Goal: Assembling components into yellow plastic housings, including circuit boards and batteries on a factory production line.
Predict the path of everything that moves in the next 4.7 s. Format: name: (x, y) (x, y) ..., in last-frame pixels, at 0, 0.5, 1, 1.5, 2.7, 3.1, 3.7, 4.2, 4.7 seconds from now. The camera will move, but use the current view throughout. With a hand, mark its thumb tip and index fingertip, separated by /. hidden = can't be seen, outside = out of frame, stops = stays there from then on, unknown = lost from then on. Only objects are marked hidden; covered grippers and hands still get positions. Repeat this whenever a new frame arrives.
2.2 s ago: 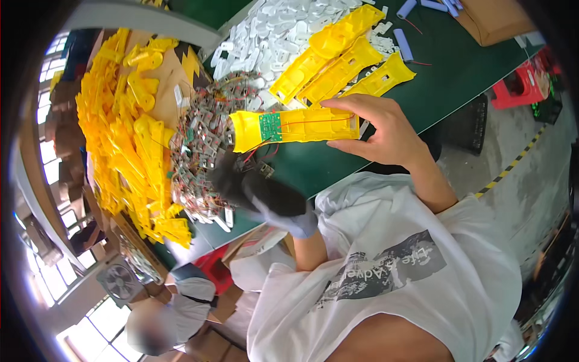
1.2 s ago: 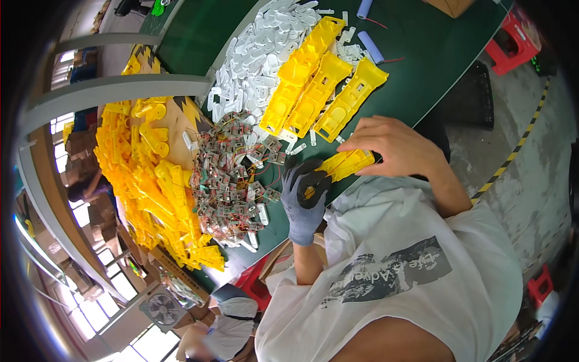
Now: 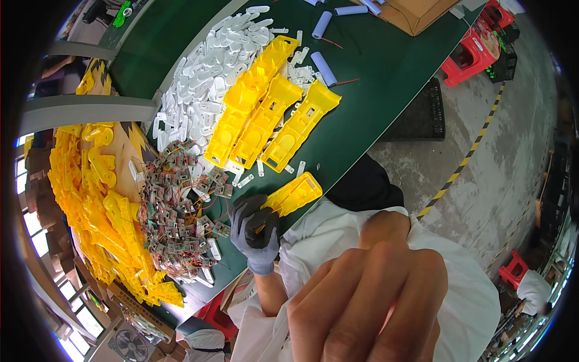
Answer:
yellow plastic housing with green circuit board: (282, 202) (282, 202) (285, 201) (287, 192) (287, 202) (286, 200) (288, 181) (292, 178) (281, 182)
lavender cylindrical battery: (323, 69) (323, 69) (320, 67) (302, 197) (296, 201) (294, 197) (295, 178) (301, 173) (289, 179)
right hand: (394, 354)/(380, 339) (327, 75)/(328, 72) (313, 63)/(328, 61) (315, 196)/(308, 190) (318, 152)/(320, 147) (318, 161)/(321, 155) (331, 147)/(335, 141) (321, 158)/(319, 152) (314, 163)/(309, 152)

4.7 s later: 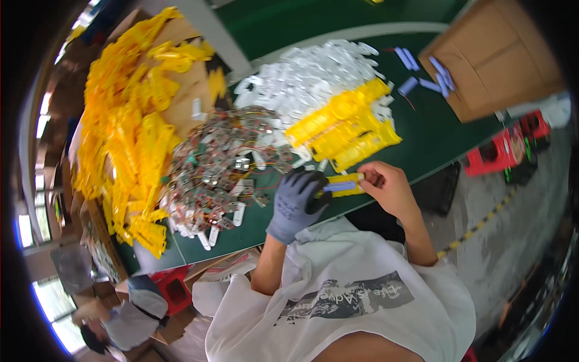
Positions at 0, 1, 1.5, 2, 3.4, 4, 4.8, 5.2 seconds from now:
yellow plastic housing with green circuit board: (331, 186) (341, 165) (316, 181) (325, 182) (322, 185) (324, 180) (326, 181) (332, 182)
lavender cylindrical battery: (340, 186) (494, 161) (381, 199) (392, 198) hidden hidden hidden hidden
left hand: (324, 197)/(323, 183) (339, 216)/(325, 184) (294, 182)/(276, 161) (299, 177)/(288, 154) (325, 172)/(323, 161) (327, 175)/(324, 163) (330, 183)/(327, 171) (327, 185)/(325, 172)
right hand: (362, 183)/(362, 173) (349, 194)/(367, 172) (479, 282)/(428, 263) (489, 324)/(450, 331) (343, 178)/(347, 179) (339, 184)/(339, 168) (335, 179)/(339, 176) (335, 185)/(337, 173)

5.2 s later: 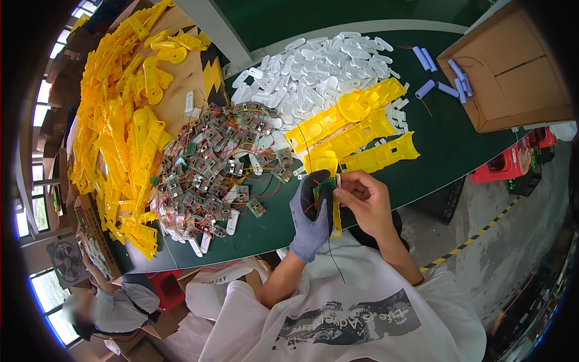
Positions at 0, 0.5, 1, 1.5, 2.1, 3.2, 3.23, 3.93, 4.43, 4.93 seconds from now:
yellow plastic housing with green circuit board: (331, 193) (325, 189) (326, 191) (319, 157) (357, 9) outside outside outside stops
yellow plastic housing: hidden hidden hidden hidden hidden hidden hidden hidden (154, 67) (189, 231)
left hand: (325, 191)/(324, 176) (323, 186)/(320, 170) (323, 187)/(321, 170) (330, 161)/(301, 115) outside outside outside (170, 69)/(155, 56) (154, 64)/(143, 70) (219, 234)/(190, 222)
right hand: (334, 191)/(336, 177) (332, 188)/(333, 170) (336, 187)/(335, 169) (458, 259)/(449, 217) unknown

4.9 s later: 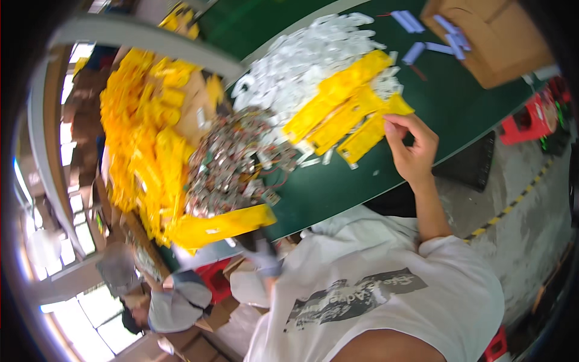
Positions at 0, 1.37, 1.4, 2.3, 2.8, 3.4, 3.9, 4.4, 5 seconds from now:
yellow plastic housing: (223, 226) (298, 185) (294, 184) (289, 164) (333, 191) (316, 179) (285, 163) (224, 194) (204, 201)
green circuit board with wires: hidden (347, 205) (349, 210) (378, 181) hidden hidden hidden hidden (333, 188)
left hand: (249, 225)/(223, 219) (319, 218)/(318, 182) (312, 216)/(312, 181) (314, 202)/(300, 162) (329, 215)/(318, 170) (341, 199)/(333, 168) (334, 207)/(301, 150) (252, 213)/(230, 176) (218, 223)/(196, 176)
right hand: (387, 125)/(386, 118) (334, 187)/(346, 186) (335, 193)/(346, 191) (386, 152)/(378, 165) (335, 174)/(343, 182) (353, 147)/(327, 153) (383, 180)/(350, 147) (311, 204)/(301, 176) (329, 203)/(317, 179)

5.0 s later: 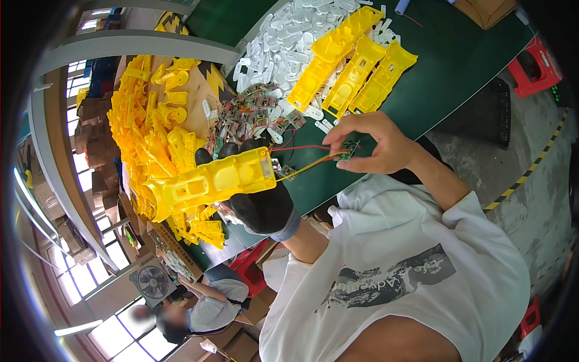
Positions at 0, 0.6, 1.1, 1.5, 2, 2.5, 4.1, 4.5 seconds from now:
yellow plastic housing: (213, 184) (335, 144) (336, 141) (329, 145) (334, 144) (340, 147) (346, 153) (351, 149)
green circuit board with wires: (346, 149) (341, 131) (338, 134) (330, 138) (323, 138) (328, 133) (340, 144) (347, 139)
left hand: (228, 202)/(203, 161) (338, 175)/(319, 135) (339, 157)/(328, 138) (330, 153)/(322, 132) (327, 153)/(323, 135) (329, 149)/(328, 135) (338, 160)/(336, 145) (337, 146)/(339, 133)
right hand: (345, 167)/(328, 142) (343, 128)/(350, 136) (342, 126)/(354, 126) (331, 128)/(347, 135) (322, 131)/(340, 132) (336, 126)/(346, 128) (359, 130)/(363, 126) unknown

